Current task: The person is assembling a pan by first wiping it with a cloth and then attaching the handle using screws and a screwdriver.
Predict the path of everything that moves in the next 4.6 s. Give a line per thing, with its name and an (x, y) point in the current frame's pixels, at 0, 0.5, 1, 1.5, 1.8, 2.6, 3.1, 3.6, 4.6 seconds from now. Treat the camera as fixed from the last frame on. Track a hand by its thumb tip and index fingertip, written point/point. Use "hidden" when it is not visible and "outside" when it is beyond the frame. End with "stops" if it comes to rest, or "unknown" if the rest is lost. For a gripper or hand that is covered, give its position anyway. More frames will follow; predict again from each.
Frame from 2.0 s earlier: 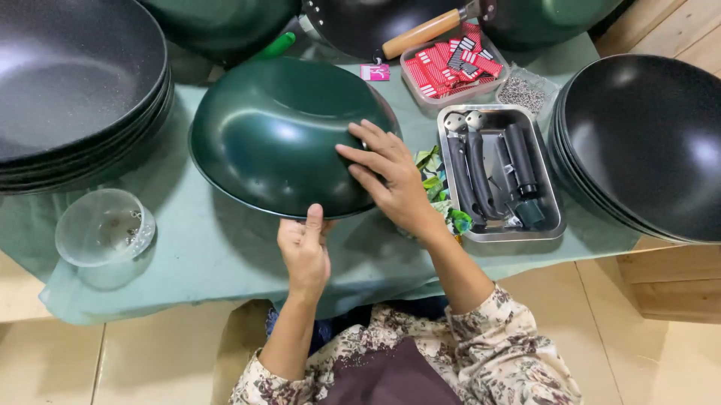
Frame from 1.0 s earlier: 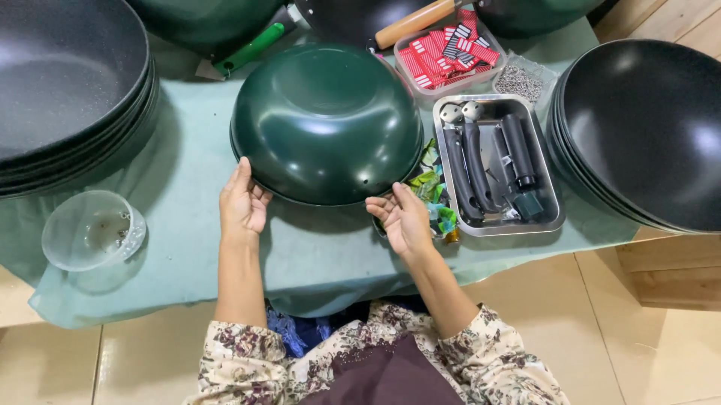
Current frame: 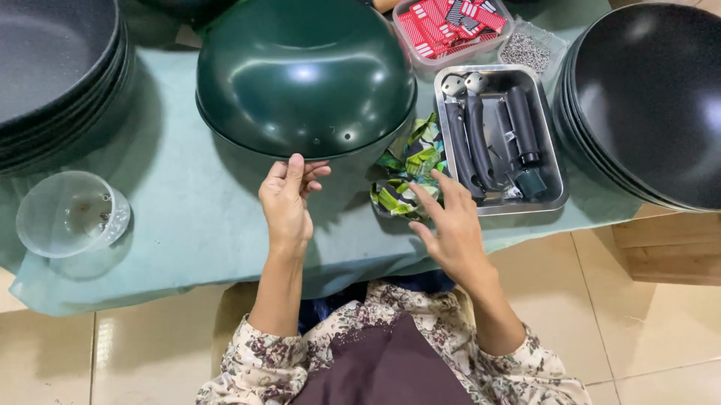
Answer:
dark green pan body: (305, 73) (306, 74) (306, 79) (307, 80) (307, 81) (311, 94) (311, 97) stops
green patterned cloth: (408, 174) (354, 202) (343, 194) (344, 191) (354, 185) (339, 204) stops
left hand: (295, 156)/(307, 160) (299, 155)/(309, 157) (296, 155)/(308, 159) (299, 158)/(310, 160) (301, 159)/(313, 162) (308, 177)/(315, 180) (305, 184)/(312, 196) (314, 190)/(311, 203) (478, 178)/(476, 172)
right hand: (412, 218)/(411, 184) (365, 202)/(357, 191) (356, 208)/(348, 209) (345, 225)/(348, 205) (357, 192)/(365, 178) (347, 190)/(356, 181) (346, 187)/(360, 189) (346, 189)/(357, 189) (482, 172)/(490, 151)

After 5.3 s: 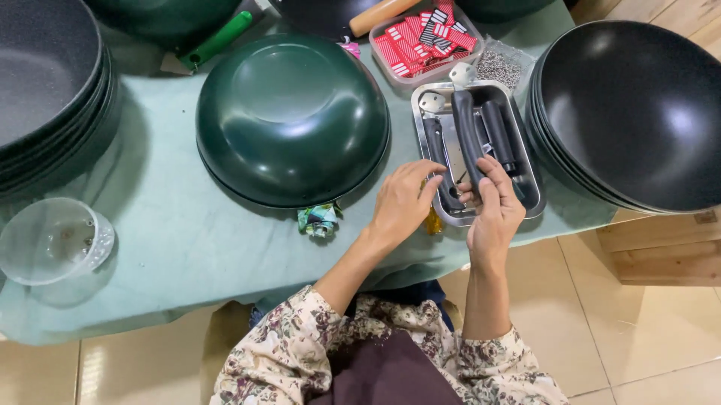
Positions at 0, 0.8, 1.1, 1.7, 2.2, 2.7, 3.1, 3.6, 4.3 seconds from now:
black pan handle with metal bracket: (467, 133) (388, 192) (391, 195) (309, 87) (291, 82) (300, 96) stops
round clear plastic tub of screws: (56, 242) (56, 242) (56, 242) (56, 242) (56, 242) (56, 242) (56, 242) (174, 226) (271, 234)
left hand: (440, 177)/(444, 168) (383, 219)/(390, 204) (384, 221)/(393, 207) (312, 142)/(320, 120) (296, 129)/(302, 105) (239, 170)/(240, 147) (125, 227)/(102, 210) (192, 262)/(192, 249) (267, 278)/(246, 237)
right hand: (486, 181)/(482, 163) (387, 258)/(390, 230) (388, 261)/(391, 232) (327, 165)/(320, 140) (300, 133)/(293, 114) (289, 155)/(291, 126) (186, 233)/(170, 224) (214, 219)/(208, 195) (304, 235)/(301, 206)

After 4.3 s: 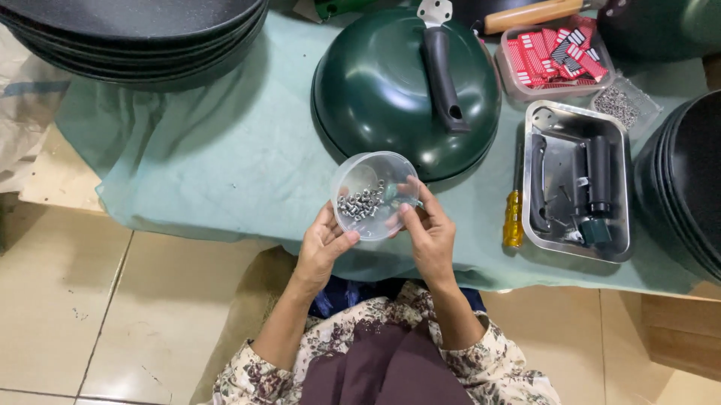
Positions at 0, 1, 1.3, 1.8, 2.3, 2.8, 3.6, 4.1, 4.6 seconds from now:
round clear plastic tub of screws: (375, 196) (431, 206) stops
left hand: (359, 236)/(343, 191) (412, 244)/(399, 200) (413, 245)/(400, 201) stops
right hand: (407, 207)/(412, 178) (405, 216)/(414, 197) (410, 214)/(414, 200) (414, 210)/(413, 199) (413, 208)/(411, 202) (418, 204)/(414, 203) (440, 210)/(435, 194) (434, 215)/(426, 210) (422, 223)/(422, 219)

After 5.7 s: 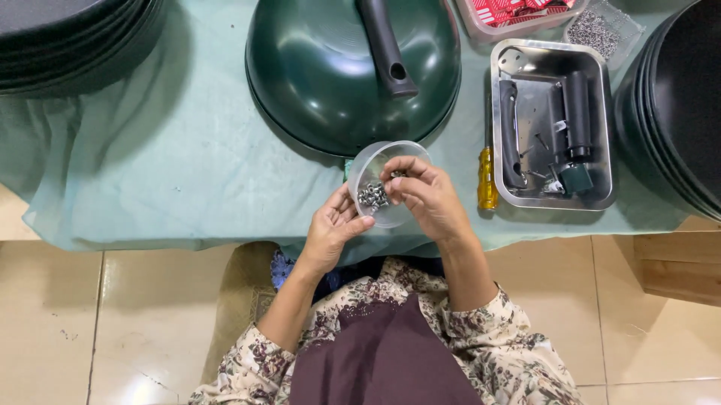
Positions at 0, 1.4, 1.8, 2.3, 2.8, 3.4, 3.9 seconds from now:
right hand: (392, 181)/(387, 166) (407, 161)/(381, 159) (417, 153)/(382, 155) (376, 185)/(374, 179) (378, 176)/(374, 167) (366, 195)/(366, 190) (410, 171)/(398, 164)

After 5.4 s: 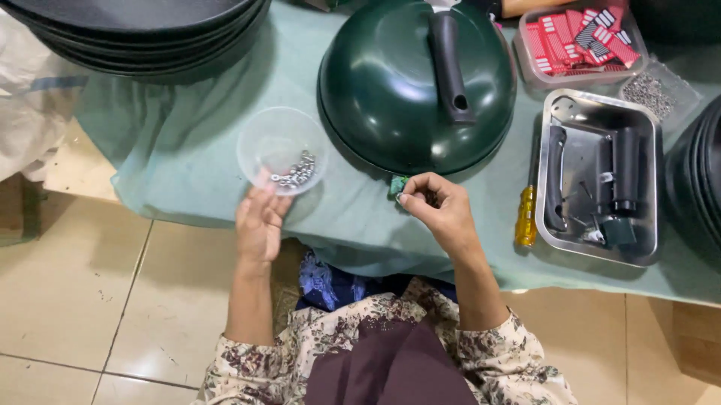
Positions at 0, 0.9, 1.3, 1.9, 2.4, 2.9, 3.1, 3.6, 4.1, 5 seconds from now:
round clear plastic tub of screws: (283, 152) (199, 121) stops
handful of small screws and nuts: (402, 198) (456, 198) (476, 198) (483, 205) stops
left hand: (270, 187)/(271, 165) (272, 152)/(253, 132) (464, 209)/(483, 191) (467, 208)/(495, 189) (472, 209)/(501, 190) (465, 203)/(491, 197) (462, 200)/(486, 195) (436, 205)/(459, 200) (379, 166)/(380, 167) (389, 163)/(382, 147)
right hand: (400, 199)/(404, 195) (484, 207)/(491, 204) (486, 201)/(487, 196) (538, 211)/(531, 191) (532, 206)/(529, 187) (560, 232)/(562, 212) (565, 234)/(569, 213) (509, 171)/(516, 148) (451, 99)/(470, 70) (452, 98)/(440, 63)

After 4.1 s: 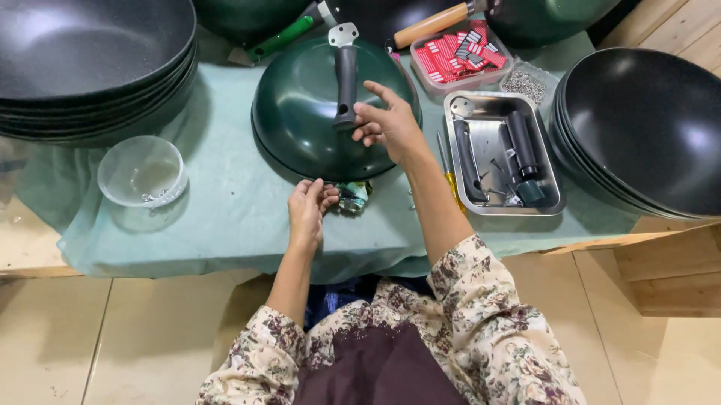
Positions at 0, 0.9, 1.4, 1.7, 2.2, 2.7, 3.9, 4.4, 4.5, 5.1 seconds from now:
dark green pan body: (337, 109) (329, 96) (341, 99) (334, 103) (336, 100) (337, 104) (337, 101) (338, 96) (338, 95) (333, 92)
black pan handle with metal bracket: (346, 78) (354, 76) (389, 98) (398, 174) (372, 219) (371, 226) (368, 231) (366, 229) (364, 227) (359, 221)
left hand: (319, 181)/(321, 183) (324, 174)/(316, 162) (347, 171)/(354, 162) (332, 176)/(345, 166) (339, 158)/(357, 178) (354, 172)/(357, 161) (353, 169)/(349, 161) (354, 167)/(351, 163) (352, 166)/(350, 163) (347, 153)/(345, 153)
right hand: (355, 107)/(368, 84) (354, 105)/(335, 78) (383, 133)/(391, 119) (388, 212)/(393, 204) (364, 258)/(365, 242) (359, 257)/(358, 244) (409, 211)/(399, 203) (420, 201)/(424, 201) (420, 198)/(419, 195) (358, 149)/(362, 135)

